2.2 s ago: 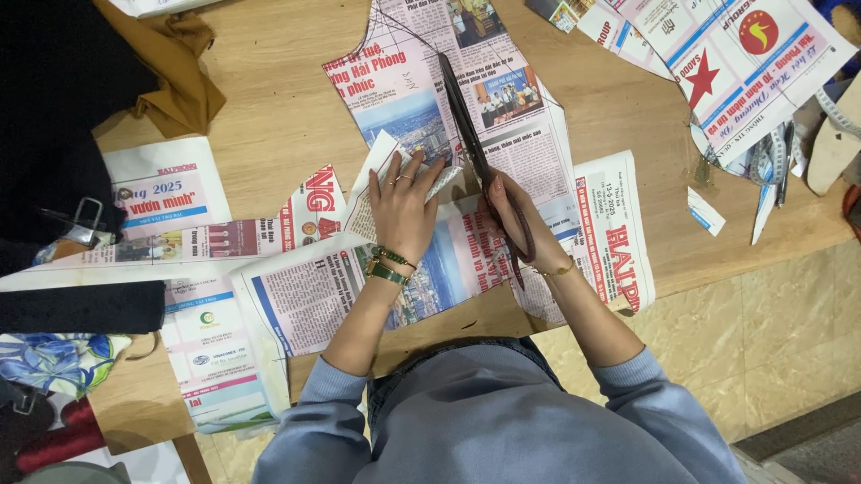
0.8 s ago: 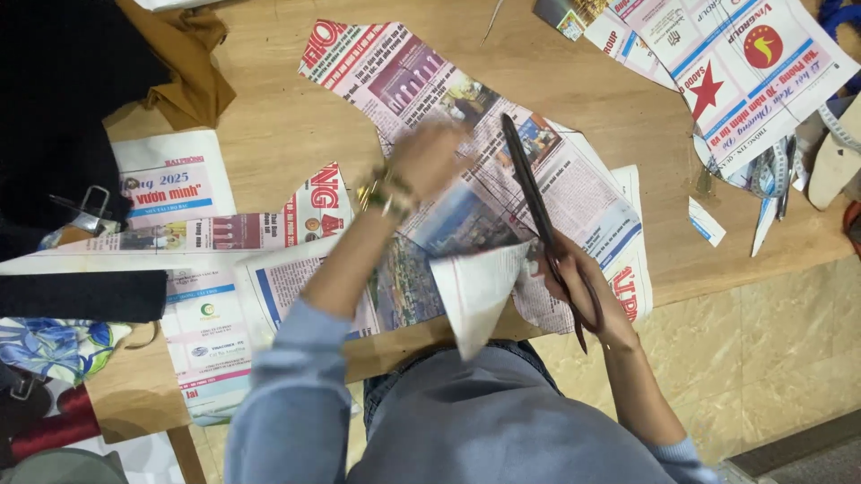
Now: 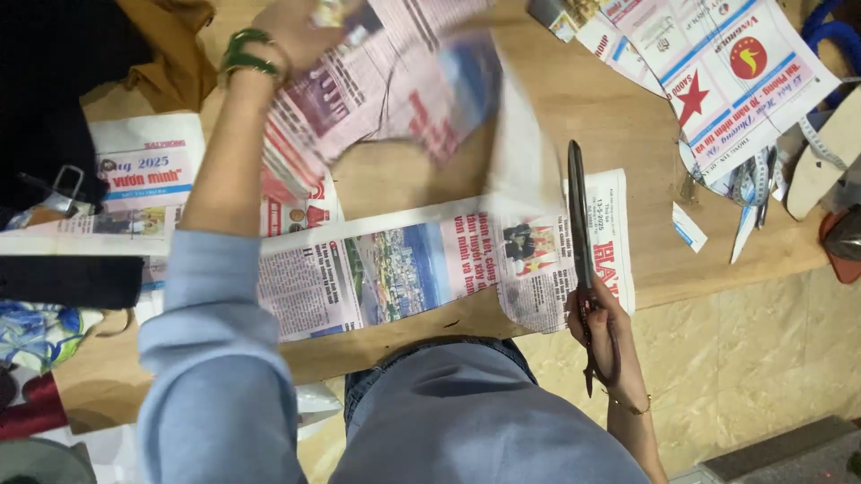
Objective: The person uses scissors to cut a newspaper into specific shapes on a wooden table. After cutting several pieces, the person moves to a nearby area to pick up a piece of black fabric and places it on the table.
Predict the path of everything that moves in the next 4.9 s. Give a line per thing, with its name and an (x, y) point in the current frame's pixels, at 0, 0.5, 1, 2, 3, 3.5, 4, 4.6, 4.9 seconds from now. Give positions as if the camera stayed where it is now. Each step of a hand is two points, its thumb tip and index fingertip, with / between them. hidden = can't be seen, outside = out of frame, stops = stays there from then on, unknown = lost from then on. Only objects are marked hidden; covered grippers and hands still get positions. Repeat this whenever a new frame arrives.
large black scissors: (583, 262) (529, 280) (514, 261) (501, 243) (497, 241) (497, 240) (494, 241) (485, 239) (477, 232)
long curved newspaper pattern piece: (357, 54) (369, 112) (378, 123) stops
left hand: (354, 36)/(340, 23) (360, 141)/(321, 116) (375, 198)/(379, 171) (380, 203)/(382, 176) (439, 213)/(418, 193) (436, 212)/(417, 195) (431, 208)/(415, 198) (423, 205)/(416, 201) (421, 204)/(415, 204)
right hand: (598, 308)/(575, 275) (553, 309)/(521, 273) (544, 274)/(498, 248) (509, 261)/(493, 229) (504, 267)/(495, 233) (500, 271)/(497, 234) (501, 270)/(494, 240) (490, 264)/(485, 235) (481, 259)/(479, 227)

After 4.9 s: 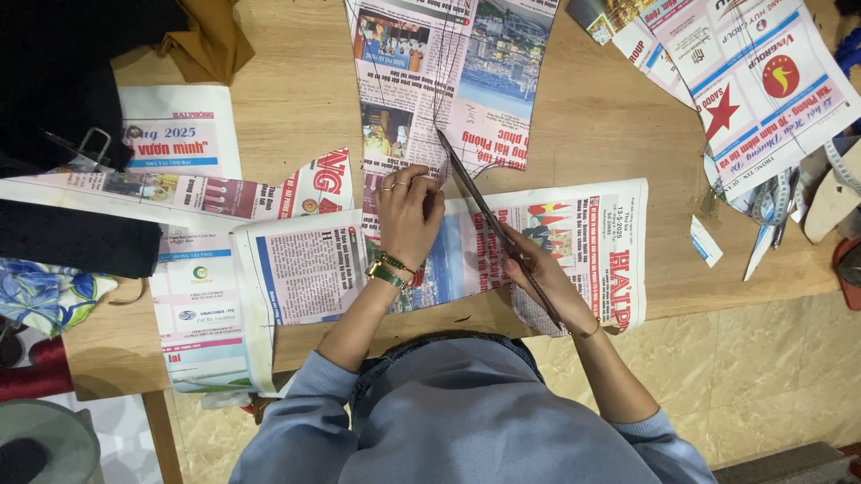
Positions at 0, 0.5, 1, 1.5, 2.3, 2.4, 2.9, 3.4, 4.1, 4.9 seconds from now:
large black scissors: (495, 226) (493, 229) (488, 225) (484, 226) (525, 248) (524, 265) (512, 256) (508, 255) (504, 252) (495, 242)
left hand: (439, 195)/(434, 193) (438, 195)/(433, 195) (439, 196)/(433, 198) (440, 197)/(434, 197) (460, 205)/(445, 192) (460, 204)/(447, 192) (461, 206)/(447, 190) (460, 207)/(446, 191) (452, 202)/(446, 198) (449, 204)/(446, 206)
right hand: (499, 254)/(496, 221) (496, 255)/(495, 226) (491, 250)/(486, 221) (491, 252)/(482, 227) (535, 277)/(511, 241) (545, 295)/(518, 257) (521, 285)/(506, 246) (521, 284)/(509, 253) (516, 276)/(502, 243) (497, 266)/(495, 237)

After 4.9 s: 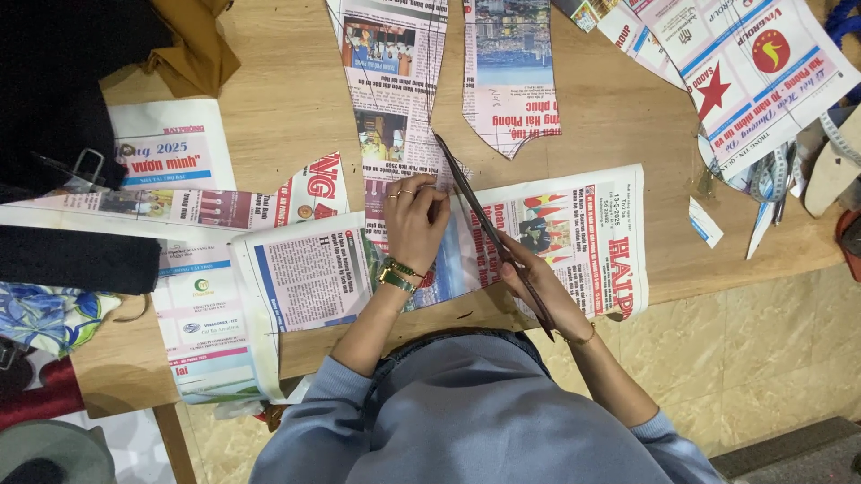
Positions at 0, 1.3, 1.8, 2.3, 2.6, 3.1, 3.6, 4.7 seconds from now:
large black scissors: (492, 234) (487, 230) (487, 231) (486, 223) (488, 220) (488, 219) (489, 211) (486, 191)
long curved newspaper pattern piece: (391, 110) (397, 118) (401, 121) (410, 120) (415, 119) (416, 120) (420, 125) (424, 132)
left hand: (444, 199)/(441, 202) (449, 206)/(447, 205) (449, 207)/(448, 209) (452, 208)/(451, 210) (448, 203)/(446, 207) (444, 201)/(444, 206) (447, 205)/(446, 209) (452, 217)/(453, 225)
right hand: (495, 258)/(492, 229) (497, 255)/(488, 230) (493, 258)/(485, 230) (494, 251)/(488, 226) (497, 248)/(489, 224) (489, 246)/(490, 217) (490, 236)/(492, 211) (486, 203)/(480, 184)

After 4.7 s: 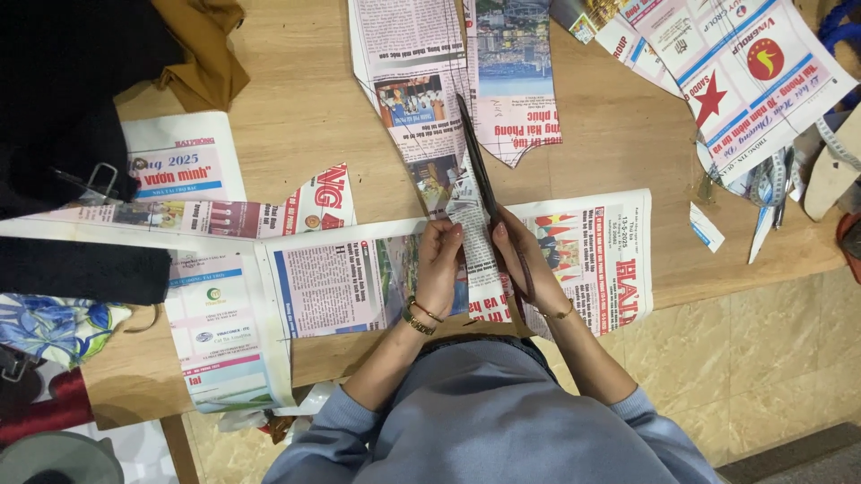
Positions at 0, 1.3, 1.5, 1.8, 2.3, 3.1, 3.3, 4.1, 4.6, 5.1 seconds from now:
large black scissors: (490, 199) (492, 177) (496, 183) (500, 214) (501, 219) (486, 205) (487, 205) (483, 189) (482, 185) (481, 168)
long curved newspaper pattern piece: (428, 142) (442, 149) (443, 154) (421, 167) (417, 156) (419, 155) (419, 155) (422, 158) (422, 161) (428, 172)
left hand: (457, 225)/(457, 233) (467, 242)/(465, 244) (459, 234)/(461, 236) (374, 211)/(375, 209) (478, 235)/(449, 171) (462, 221)/(456, 174) (460, 221)/(455, 174) (465, 223)/(462, 182) (465, 231)/(464, 188) (467, 248)/(470, 199)
right hand: (490, 211)/(484, 193) (489, 182)/(473, 173) (495, 184)/(475, 174) (509, 230)/(488, 212) (506, 247)/(506, 223) (485, 226)/(480, 204) (489, 224)/(480, 204) (477, 204)/(480, 184) (472, 202)/(474, 182) (475, 180)/(473, 160)

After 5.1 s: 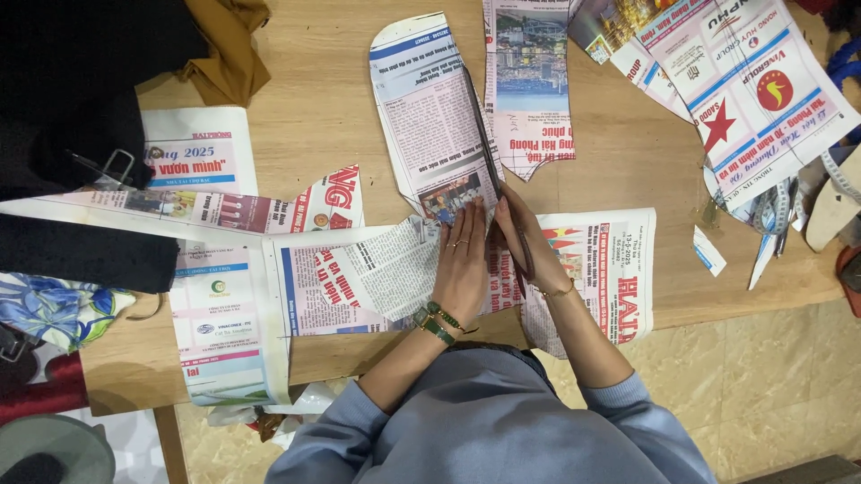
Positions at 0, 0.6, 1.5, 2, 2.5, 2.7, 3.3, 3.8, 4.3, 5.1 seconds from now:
large black scissors: (495, 179) (493, 167) (489, 156) (489, 158) (490, 157) (488, 150) (487, 142) (485, 139) (514, 180) (554, 256)
long curved newspaper pattern piece: (440, 179) (439, 181) (439, 181) (439, 181) (441, 183) (441, 184) (441, 185) (442, 186) (446, 185) (456, 189)
left hand: (474, 256)/(480, 208) (476, 256)/(479, 211) (478, 254)/(480, 210) (476, 254)/(481, 211) (475, 257)/(482, 213) (473, 259)/(482, 215) (471, 261)/(482, 218) (471, 263)/(480, 219) (471, 262)/(477, 219) (445, 208)/(418, 175)
right hand: (489, 190)/(487, 170) (489, 170)/(483, 155) (498, 169)/(486, 151) (491, 176)/(489, 158) (486, 164)/(485, 149) (482, 156)/(480, 141) (483, 150)/(484, 135) (480, 153)/(483, 136) (528, 200)/(505, 174) (563, 282)/(550, 245)

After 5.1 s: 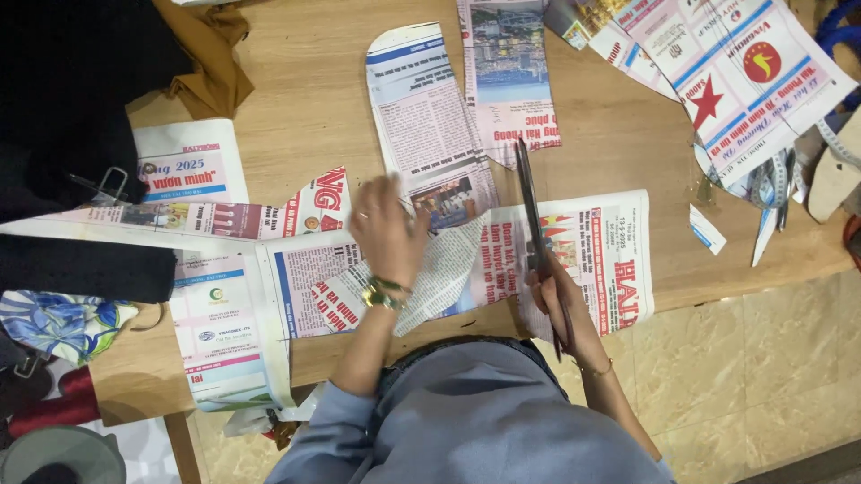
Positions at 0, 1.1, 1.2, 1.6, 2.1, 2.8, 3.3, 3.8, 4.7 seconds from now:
large black scissors: (538, 245) (586, 194) (588, 188) (587, 156) (599, 135) (599, 135) (599, 135) (599, 135) (607, 132)
long curved newspaper pattern piece: (439, 186) outside outside outside outside outside outside outside hidden
large newspaper remnant with red masthead: (330, 276) (330, 276) (330, 276) (531, 201) (490, 122) (412, 137) (440, 107) (476, 70) (476, 70)
newspaper pattern piece with red logos: (741, 65) (741, 65) (741, 65) (741, 65) (741, 65) (692, 11) outside (664, 98) (431, 210)
left hand: (432, 206)/(402, 175) outside outside (492, 214)/(452, 176) (481, 126)/(443, 80) (321, 239)/(232, 273) unknown
right hand: (547, 269)/(535, 234) (592, 237)/(613, 195) (592, 235)/(608, 189) (593, 196)/(607, 150) (704, 64)/(733, 32) (756, 37)/(778, 27) outside (610, 238)/(576, 209) (615, 189)/(631, 163)

